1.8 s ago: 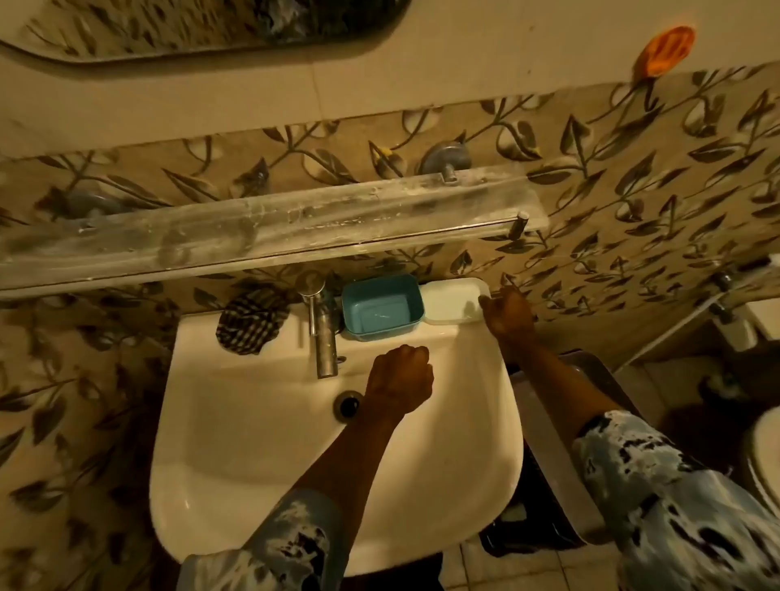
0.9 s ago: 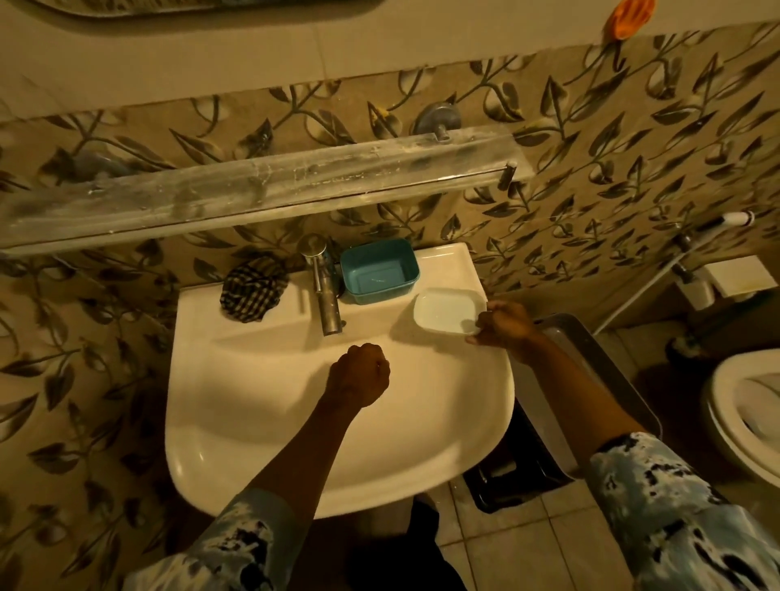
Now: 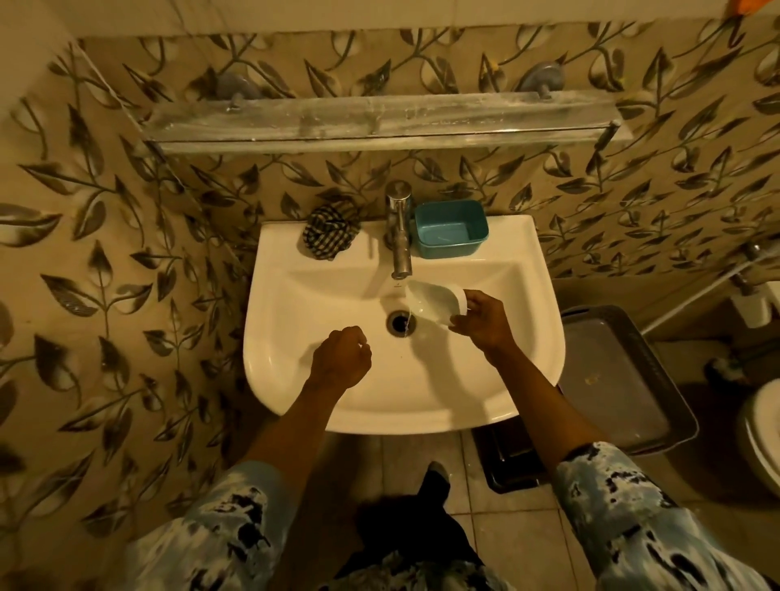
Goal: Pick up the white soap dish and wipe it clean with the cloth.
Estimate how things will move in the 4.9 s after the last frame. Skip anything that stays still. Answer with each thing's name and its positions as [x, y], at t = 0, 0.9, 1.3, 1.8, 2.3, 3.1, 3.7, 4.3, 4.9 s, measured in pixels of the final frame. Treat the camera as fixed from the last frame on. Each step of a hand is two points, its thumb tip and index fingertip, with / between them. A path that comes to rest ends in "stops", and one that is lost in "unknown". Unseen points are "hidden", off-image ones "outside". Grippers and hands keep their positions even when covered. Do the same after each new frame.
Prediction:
white soap dish: [436, 302] [440, 295] [451, 301] [458, 302] [448, 316] [463, 307] [462, 332] [475, 332] [470, 309]
checkered cloth: [330, 230] [330, 230] [330, 230] [330, 230] [335, 222] [340, 261] [446, 304] [463, 314] [477, 328]
left hand: [362, 344]/[361, 341] [379, 341]/[370, 320] [377, 340]/[368, 321] [373, 318]/[362, 291] [339, 236]/[302, 209] [341, 254]/[341, 247] [448, 300]/[447, 292] [457, 310]/[456, 294] [470, 328]/[457, 317]
right hand: [449, 323]/[456, 297] [457, 315]/[460, 292] [467, 320]/[469, 294] [469, 322]/[477, 304] [466, 317]/[461, 313] [497, 291]/[467, 290] [467, 304]/[438, 305] [483, 309]/[461, 301] [492, 303]/[474, 289]

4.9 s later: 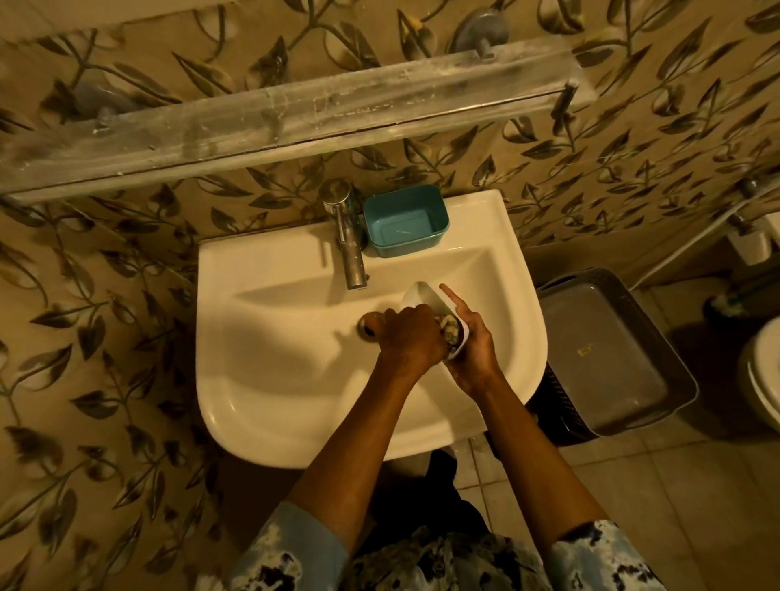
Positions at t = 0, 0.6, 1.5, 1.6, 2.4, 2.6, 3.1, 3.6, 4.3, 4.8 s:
white soap dish: [436, 314] [455, 341] [453, 341] [455, 342] [456, 315] [460, 318] [460, 331] [445, 343] [444, 338] hidden
checkered cloth: [448, 330] [440, 332] [438, 326] [438, 327] [413, 302] [419, 295] [439, 306] [423, 316] [420, 310] [434, 299]
left hand: [438, 336]/[424, 325] [430, 341]/[422, 315] [428, 312]/[421, 310] [431, 315]/[432, 308] [400, 310]/[399, 288] [405, 299]/[408, 277] [432, 321]/[432, 292] [410, 325]/[415, 316] [407, 321]/[412, 306] [446, 340]/[459, 307]
right hand: [459, 305]/[439, 290] [465, 319]/[445, 302] [458, 320]/[443, 302] [461, 321]/[444, 302] [463, 306]/[457, 290] [456, 317]/[454, 300] [441, 334]/[452, 299] [445, 383]/[444, 320] [444, 361]/[451, 316] [504, 284]/[441, 298]

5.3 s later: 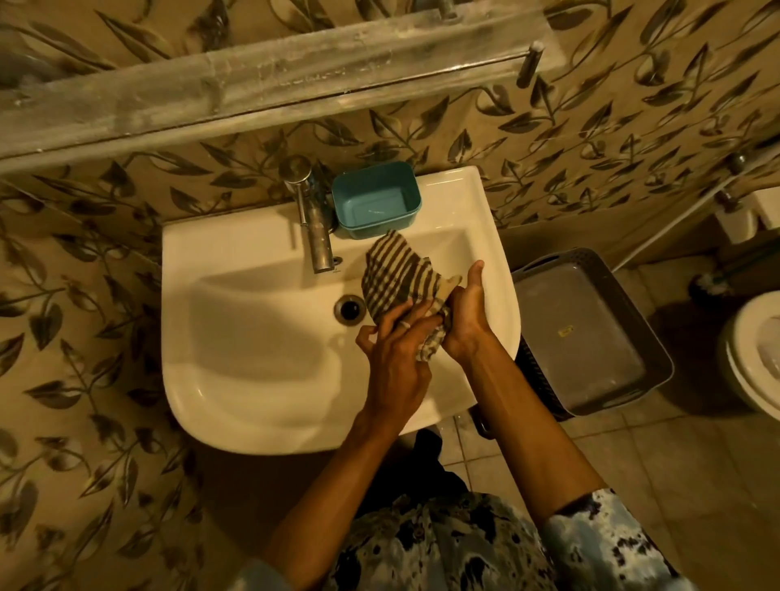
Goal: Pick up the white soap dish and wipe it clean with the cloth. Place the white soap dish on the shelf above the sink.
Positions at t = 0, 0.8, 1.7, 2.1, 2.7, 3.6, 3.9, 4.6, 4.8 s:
white soap dish: hidden [429, 294] [433, 310] [419, 345] [442, 285] [409, 294] [329, 262] [77, 2] [84, 15]
checkered cloth: [403, 283] [406, 325] [420, 300] [421, 303] [357, 360] [260, 233] [248, 235] stops
left hand: [423, 347]/[439, 312] [389, 376]/[400, 321] [411, 324]/[424, 282] [409, 316]/[425, 279] [336, 347]/[350, 326] [215, 241]/[205, 245] [257, 236]/[271, 227] [33, 85]/outside [29, 80]/outside
right hand: [475, 264]/[421, 273] [438, 293]/[412, 295] [447, 296]/[425, 294] [430, 315]/[408, 315] [461, 276]/[446, 271] [427, 276]/[407, 275] [342, 244]/[329, 241] [132, 53]/outside [149, 54]/[142, 6]

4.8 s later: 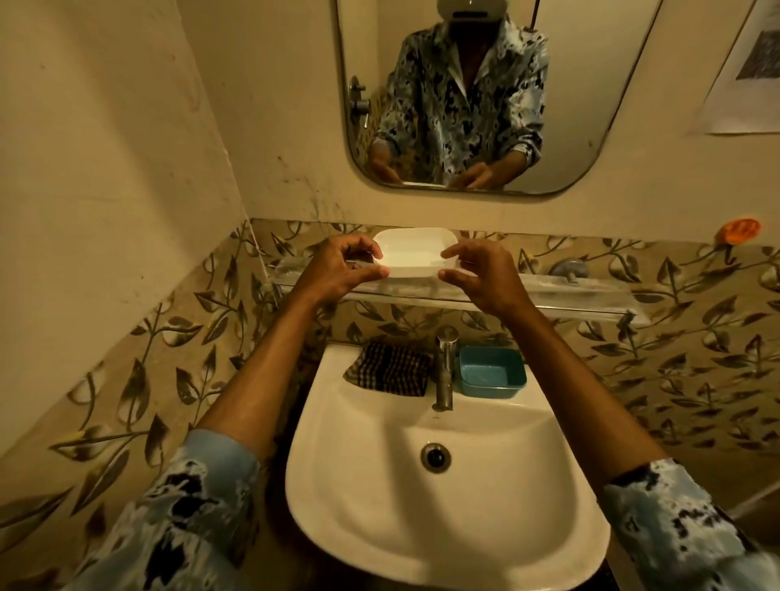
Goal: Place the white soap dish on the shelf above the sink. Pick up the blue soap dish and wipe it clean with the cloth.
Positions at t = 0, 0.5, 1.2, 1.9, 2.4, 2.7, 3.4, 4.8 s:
white soap dish: [416, 252] [408, 275] stops
checkered cloth: [390, 368] [390, 368] [390, 368] [390, 368] [394, 366] [392, 368] [417, 445] [538, 457]
blue soap dish: [491, 372] [491, 372] [491, 372] [493, 373] [492, 453] [501, 464] [492, 467] [528, 511]
left hand: [388, 270]/[382, 257] [380, 289]/[377, 277] [343, 304]/[346, 303] [398, 424]/[404, 420] [404, 397]/[398, 369] [403, 393]/[400, 369] [417, 419]/[411, 411] [519, 478]/[543, 457]
right hand: [439, 272]/[441, 255] [430, 291]/[437, 276] [474, 345]/[476, 317] [496, 396]/[492, 379] [507, 434]/[491, 432] [524, 457]/[507, 447] [508, 457]/[495, 449] [543, 470]/[527, 456]

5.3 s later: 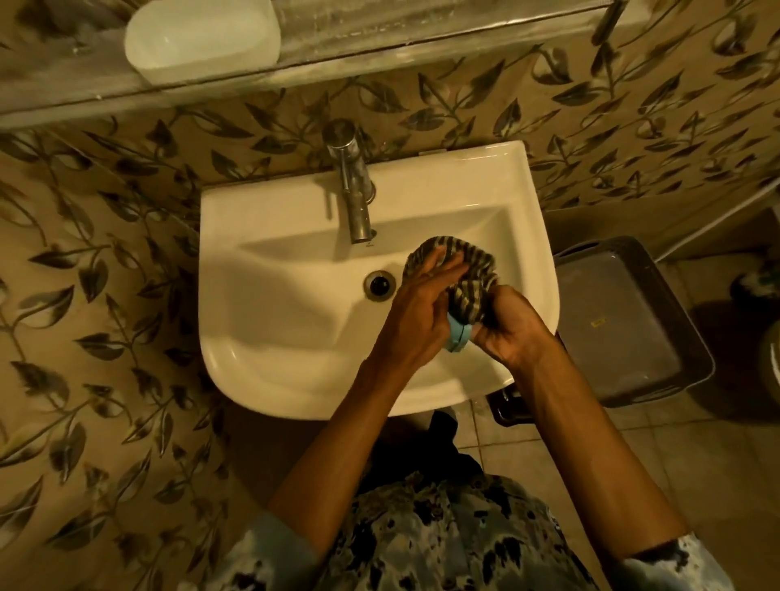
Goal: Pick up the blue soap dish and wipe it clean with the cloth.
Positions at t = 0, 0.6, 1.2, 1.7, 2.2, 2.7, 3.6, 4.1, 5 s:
checkered cloth: [456, 275] [437, 270] [449, 271] [457, 264] [448, 228] [453, 254] [458, 247] [420, 227] [414, 285]
blue soap dish: [458, 329] [461, 324] [460, 326] [470, 323] [460, 290] [462, 302] [475, 305] [442, 284] [456, 289]
left hand: [440, 296]/[462, 261] [411, 290]/[422, 267] [436, 312]/[451, 265] [444, 290]/[455, 249] [425, 254]/[439, 238] [432, 273]/[452, 263] [449, 285]/[465, 247] [404, 240]/[434, 224] [411, 311]/[428, 282]
right hand: [462, 279]/[440, 271] [449, 297]/[444, 290] [451, 309]/[438, 299] [466, 295]/[450, 289] [459, 294]/[448, 297] [462, 291]/[448, 280] [471, 311]/[459, 299] [453, 340]/[438, 311] [449, 324]/[437, 292]

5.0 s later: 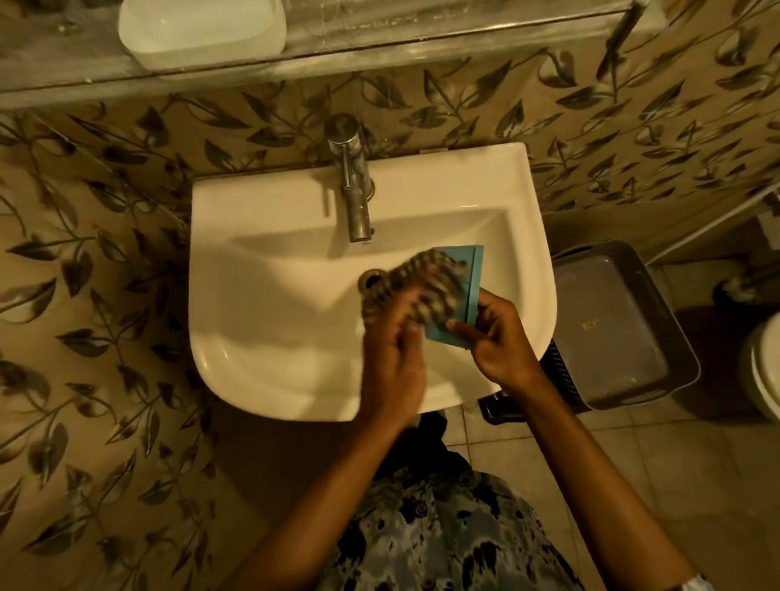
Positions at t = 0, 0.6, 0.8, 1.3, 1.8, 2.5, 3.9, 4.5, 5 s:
checkered cloth: [418, 289] [462, 304] [456, 283] [414, 238] [474, 268] [468, 262] [444, 287] [491, 247] [464, 298]
blue soap dish: [457, 292] [494, 298] [468, 323] [462, 282] [494, 254] [499, 254] [488, 263] [493, 280] [511, 250]
left hand: [413, 314]/[431, 285] [446, 352]/[474, 308] [429, 292]/[459, 271] [399, 246]/[417, 221] [452, 297]/[479, 273] [435, 291]/[471, 273] [435, 284]/[445, 259] [475, 248]/[495, 223] [465, 337]/[500, 321]
right hand: [449, 327]/[438, 295] [474, 337]/[468, 349] [450, 357]/[435, 353] [502, 260]/[478, 251] [525, 237]/[500, 236] [528, 238]/[501, 230] [529, 247]/[507, 239] [511, 250]/[503, 239] [544, 235]/[521, 225]

